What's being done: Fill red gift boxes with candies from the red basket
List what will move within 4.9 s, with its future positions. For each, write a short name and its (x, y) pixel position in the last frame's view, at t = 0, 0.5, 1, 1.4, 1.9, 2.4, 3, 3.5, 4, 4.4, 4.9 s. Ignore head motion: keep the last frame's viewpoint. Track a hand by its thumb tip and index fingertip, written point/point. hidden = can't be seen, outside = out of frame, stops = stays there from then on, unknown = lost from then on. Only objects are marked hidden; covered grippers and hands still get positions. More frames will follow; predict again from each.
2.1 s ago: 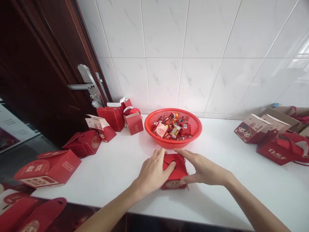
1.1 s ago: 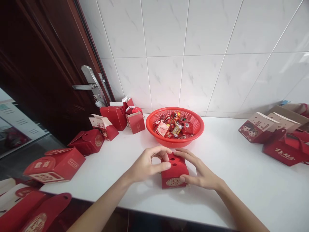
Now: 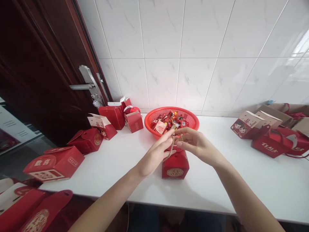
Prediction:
red gift box with rope handle: (175, 164) (200, 156) (230, 144) (244, 138) (246, 139) (251, 140) (257, 142) stops
red gift box with rounded flaps and white interior: (56, 165) (56, 165) (56, 165) (56, 165) (56, 165) (56, 165) (56, 165) (85, 162) (103, 161) (171, 159) (170, 159)
left hand: (174, 138)/(178, 129) (191, 138)/(197, 132) (176, 145)/(177, 146) (180, 155)/(179, 156) (179, 159)/(179, 161) (181, 163)/(179, 163) (148, 137)/(149, 139) unknown
right hand: (177, 142)/(174, 135) (207, 131)/(209, 126) unknown

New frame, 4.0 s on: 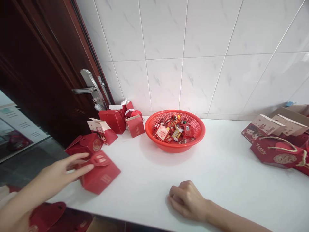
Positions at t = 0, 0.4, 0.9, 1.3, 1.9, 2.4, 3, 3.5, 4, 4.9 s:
red gift box with rounded flaps and white interior: (98, 173) (172, 175) (172, 175) (169, 172) (168, 174) (168, 176) (170, 189) (174, 202) (175, 200) (176, 180)
left hand: (99, 163)/(97, 157) (168, 164)/(170, 154) (167, 161)/(169, 151) (156, 154)/(163, 155) (163, 159)/(160, 169) (164, 161)/(153, 176) (172, 206)/(172, 168) (175, 217)/(169, 155) (173, 218)/(168, 158) (174, 207)/(172, 161)
right hand: (172, 196)/(174, 202) (175, 165)/(185, 162) (175, 181)/(176, 160) (192, 161)/(187, 165) (185, 169)/(187, 165) (187, 171)/(186, 166) (184, 180)/(181, 169) (178, 157)/(185, 161) (180, 158)/(184, 165) (185, 148)/(182, 158)

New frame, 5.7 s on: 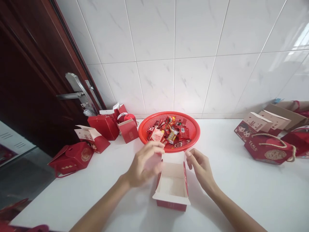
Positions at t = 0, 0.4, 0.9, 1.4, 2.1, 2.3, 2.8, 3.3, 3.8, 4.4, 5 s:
red gift box with rounded flaps and white interior: (172, 184) (172, 184) (172, 180) (171, 178) (171, 180) (171, 181) (171, 182) (171, 182) (171, 182) (173, 177) (173, 177)
left hand: (164, 161)/(164, 156) (163, 119)/(164, 121) (168, 133)/(165, 131) (166, 129)/(170, 129) (177, 131)/(182, 122) (175, 136)/(178, 126) (168, 130)/(167, 131) (176, 133)/(169, 133) (178, 124)/(172, 126) (180, 122)/(175, 125) (178, 120)/(176, 127)
right hand: (186, 150)/(191, 163) (185, 150)/(188, 162) (185, 151)/(185, 162) (185, 150)/(186, 161) (185, 155)/(189, 163) (185, 156)/(188, 163) (185, 156)/(188, 164) (185, 157)/(188, 164) (185, 156)/(188, 164) (192, 129)/(192, 128) (177, 124)/(179, 125)

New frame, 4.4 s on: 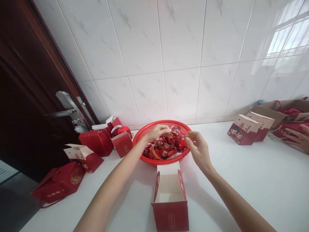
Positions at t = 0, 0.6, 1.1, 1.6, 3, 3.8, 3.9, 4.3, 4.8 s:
left hand: (173, 131)/(169, 135) (171, 130)/(170, 136) (164, 128)/(164, 127) (156, 152)/(157, 151) (165, 129)/(161, 132) (158, 143)/(158, 142) (158, 144)/(159, 142) (161, 138)/(159, 137) (165, 127)/(166, 129)
right hand: (185, 138)/(185, 136) (170, 134)/(173, 134) (172, 128)/(173, 130) stops

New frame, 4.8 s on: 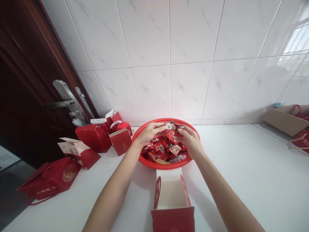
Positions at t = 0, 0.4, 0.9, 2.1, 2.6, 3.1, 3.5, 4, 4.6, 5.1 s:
pale pink square snack packet: hidden hidden hidden hidden hidden hidden (170, 161) (160, 140) (154, 136) (153, 140)
small red and cream patterned candy packet: (175, 150) (175, 150) (176, 150) (171, 142) (170, 139) (171, 145) (173, 147) stops
left hand: (169, 127)/(170, 128) (172, 130)/(174, 131) (177, 153)/(177, 144) (171, 148)/(173, 138) (171, 144)/(171, 135) (172, 135)/(169, 136) (159, 163)/(165, 157) (163, 137)/(161, 134) (157, 130)/(153, 128) (155, 135)/(157, 136)

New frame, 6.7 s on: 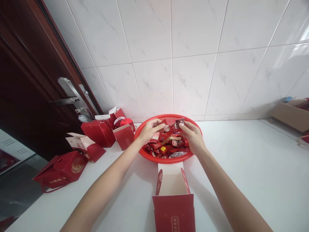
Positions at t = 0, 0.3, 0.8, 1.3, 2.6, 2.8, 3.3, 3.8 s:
red gift box with rounded flaps and white interior: (173, 195) (173, 195) (173, 195) (173, 195) (175, 204) (176, 208) (170, 216) (169, 210)
bunch of red-wrapped candies: (177, 126) (175, 128) (177, 127) (177, 127) (177, 138) (175, 155) (171, 194) (171, 194)
left hand: (167, 125)/(163, 127) (169, 127)/(168, 128) (170, 155)/(171, 156) (169, 142)/(174, 144) (172, 171)/(165, 164) (163, 188)/(166, 184) (153, 186)/(152, 195) (156, 182)/(161, 195)
right hand: (179, 122)/(177, 124) (177, 123)/(175, 125) (182, 121)/(180, 123) (182, 120)/(181, 123) (184, 125)/(182, 130) (178, 147)/(177, 151) (167, 196)/(161, 197) (167, 199)/(161, 202)

